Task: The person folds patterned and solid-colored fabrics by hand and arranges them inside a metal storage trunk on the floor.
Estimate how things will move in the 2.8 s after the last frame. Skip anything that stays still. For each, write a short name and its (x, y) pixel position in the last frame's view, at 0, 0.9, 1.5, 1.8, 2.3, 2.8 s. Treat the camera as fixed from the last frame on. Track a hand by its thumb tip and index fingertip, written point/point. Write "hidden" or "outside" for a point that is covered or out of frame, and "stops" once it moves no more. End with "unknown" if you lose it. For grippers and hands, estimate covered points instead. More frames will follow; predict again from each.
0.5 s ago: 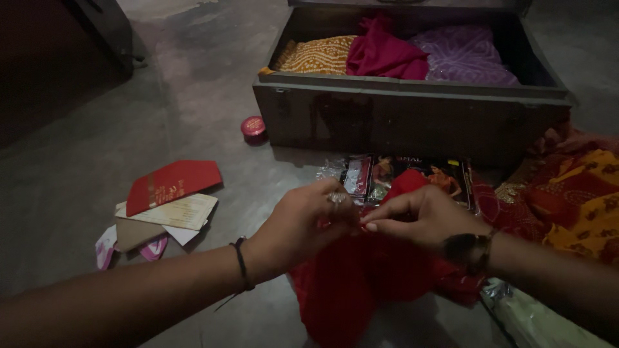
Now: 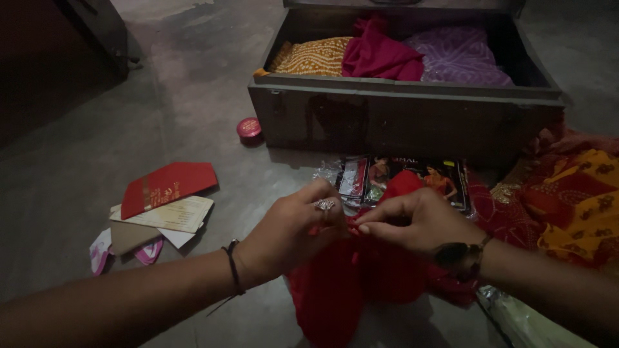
red blouse: (356, 265) (351, 270) (340, 260) (331, 244) (328, 245) (337, 228)
left hand: (343, 236)/(342, 224) (340, 235)/(338, 232) (276, 221)/(265, 213) (282, 212)/(287, 197) (247, 306)/(248, 304) (248, 212)/(252, 209)
right hand: (365, 231)/(357, 225) (367, 244)/(358, 236) (404, 231)/(411, 233) (397, 215)/(384, 190) (366, 319)/(349, 302) (400, 286)/(397, 270)

